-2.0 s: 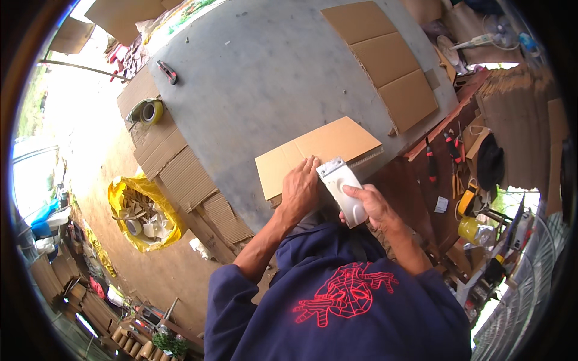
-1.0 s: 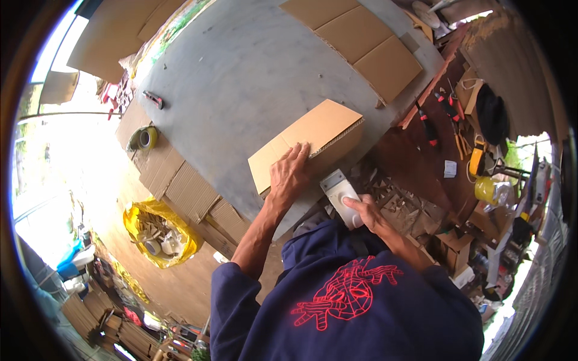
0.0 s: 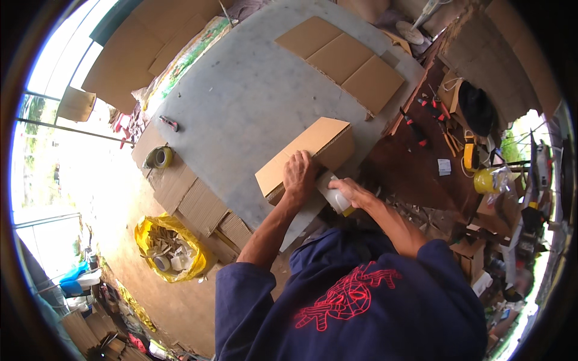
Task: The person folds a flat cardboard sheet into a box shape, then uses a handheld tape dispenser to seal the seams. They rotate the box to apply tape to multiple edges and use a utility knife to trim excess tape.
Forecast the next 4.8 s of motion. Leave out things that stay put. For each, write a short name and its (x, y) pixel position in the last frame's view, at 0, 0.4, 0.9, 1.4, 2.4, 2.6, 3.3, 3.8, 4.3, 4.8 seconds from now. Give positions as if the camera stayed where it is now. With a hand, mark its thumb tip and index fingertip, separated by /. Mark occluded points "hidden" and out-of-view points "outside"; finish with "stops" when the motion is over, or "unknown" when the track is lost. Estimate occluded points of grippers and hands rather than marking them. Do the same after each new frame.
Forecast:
white handheld tape dispenser: (335, 193) (342, 205) (363, 182) (373, 195) (353, 173) (350, 172) (340, 167) (344, 174) (349, 172) (353, 181)
left hand: (313, 169)/(305, 158) (316, 165)/(305, 154) (332, 160)/(320, 145) (361, 179)/(363, 178) (321, 130)/(319, 131) (322, 136)/(321, 136) (315, 134)/(312, 126) (331, 146)/(325, 136) (335, 147)/(326, 135) (337, 149)/(328, 135)
right hand: (329, 185)/(330, 194) (337, 200)/(341, 204) (371, 195)/(364, 189) (384, 208)/(379, 197) (359, 174)/(354, 180) (356, 173)/(351, 180) (344, 168)/(340, 172) (350, 175)/(343, 178) (348, 165)/(347, 173) (342, 169)/(349, 172)

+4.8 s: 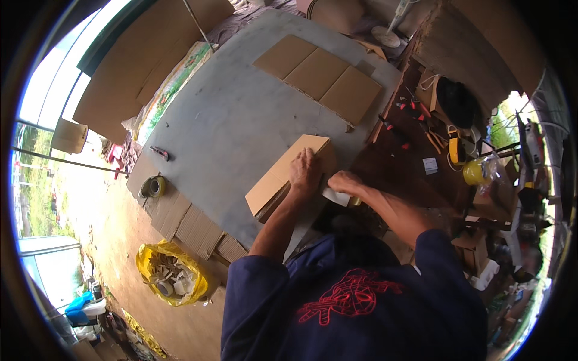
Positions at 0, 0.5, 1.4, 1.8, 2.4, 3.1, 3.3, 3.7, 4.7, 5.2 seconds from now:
white handheld tape dispenser: (338, 192) (349, 211) (348, 242) (307, 236) (296, 236) (294, 234) (293, 239) (294, 243) (292, 238) (292, 235)
left hand: (317, 164)/(307, 152) (316, 161)/(303, 158) (329, 228)/(330, 232) (280, 223)/(281, 220) (247, 194)/(247, 193) (258, 224)/(257, 201) (268, 218)/(261, 200) (267, 216)/(263, 199) (274, 215)/(261, 200) (272, 214)/(261, 199)
right hand: (325, 183)/(333, 184) (347, 207)/(352, 215) (355, 246)/(350, 241) (314, 244)/(314, 239) (303, 244)/(299, 240) (296, 233)/(295, 233) (293, 236)/(296, 245) (295, 241)/(299, 249) (284, 229)/(299, 239) (281, 228)/(295, 231)

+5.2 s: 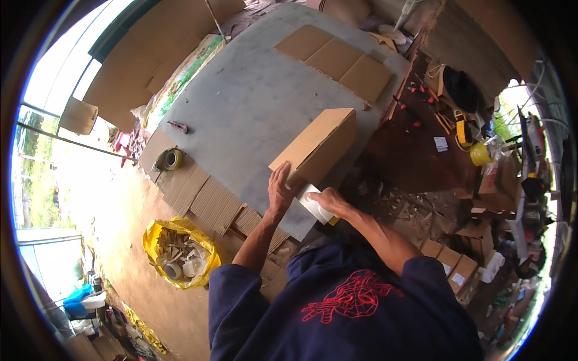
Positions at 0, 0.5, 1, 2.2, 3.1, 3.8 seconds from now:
brown cardboard box: (318, 147) (319, 149) (317, 150) (303, 150) (303, 150) (309, 147)
white handheld tape dispenser: (317, 204) (317, 203) (316, 213) (341, 229) (302, 222) (309, 220)
left hand: (298, 181)/(288, 165) (299, 181)/(288, 165) (297, 181)/(286, 163) (321, 214)/(321, 216) (287, 172)/(286, 171) (315, 188)/(292, 161)
right hand: (307, 195)/(319, 201) (308, 192)/(317, 203) (305, 207)/(310, 206) (348, 237)/(347, 225) (296, 228)/(307, 224) (297, 227)/(310, 226)

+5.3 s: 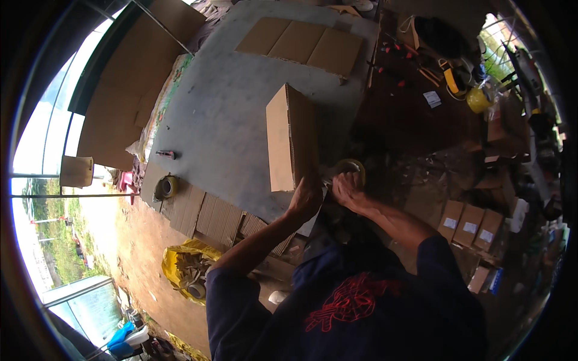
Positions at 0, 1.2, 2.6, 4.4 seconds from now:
white handheld tape dispenser: (343, 179) (376, 199) (337, 221) (308, 224)
left hand: (315, 193)/(318, 177) (338, 182)/(333, 177) (317, 208)/(319, 206) (310, 190)/(291, 182)
right hand: (341, 182)/(345, 182) (373, 197)/(382, 203) (341, 231)/(348, 219) (291, 230)/(305, 229)

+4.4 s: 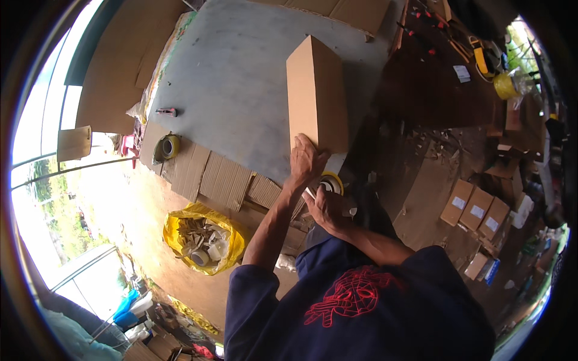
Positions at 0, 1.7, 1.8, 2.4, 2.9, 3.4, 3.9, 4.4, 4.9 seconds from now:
brown cardboard box: (316, 97) (309, 102) (308, 103) (306, 123) (314, 129) (314, 127) stops
white handheld tape dispenser: (323, 190) (328, 187) (330, 189) (365, 202) (355, 206) (368, 195) (372, 186) (373, 185) (373, 180)
left hand: (327, 152)/(305, 141) (308, 158)/(301, 140) (309, 158)/(303, 140) (341, 169)/(355, 144) (330, 161)/(345, 143) (326, 159)/(341, 143) (327, 165)/(345, 141) (345, 169)/(347, 139) (348, 167)/(357, 156)
right hand: (304, 195)/(320, 194) (323, 198)/(338, 195) (325, 199)/(340, 195) (360, 211)/(375, 208) (344, 219)/(359, 218) (363, 207)/(375, 196) (366, 198)/(378, 191) (368, 197)/(380, 191) (371, 195)/(381, 186)

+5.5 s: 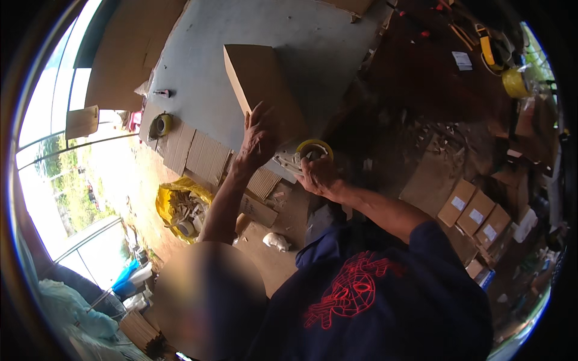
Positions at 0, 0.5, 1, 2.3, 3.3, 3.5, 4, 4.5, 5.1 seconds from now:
brown cardboard box: (264, 93) (263, 92) (259, 90) (264, 95) (278, 84) (284, 78) stops
white handheld tape dispenser: (300, 160) (335, 133) (333, 104) (341, 101) (380, 131) (365, 137) (335, 166) (290, 170) (292, 159)
left hand: (279, 137)/(284, 126) (278, 135)/(284, 127) (281, 137)/(289, 132) (321, 135)/(319, 124) (273, 129)/(273, 128) (293, 126)/(293, 124) (307, 150)/(315, 153) (280, 148)/(281, 149) (271, 113)/(270, 114)
right hand: (296, 177)/(308, 166) (335, 149)/(341, 136) (336, 118)/(341, 110) (332, 110)/(349, 112) (386, 141)/(396, 138) (375, 146)/(378, 139) (345, 179)/(352, 165) (292, 175)/(310, 169) (285, 167)/(305, 167)

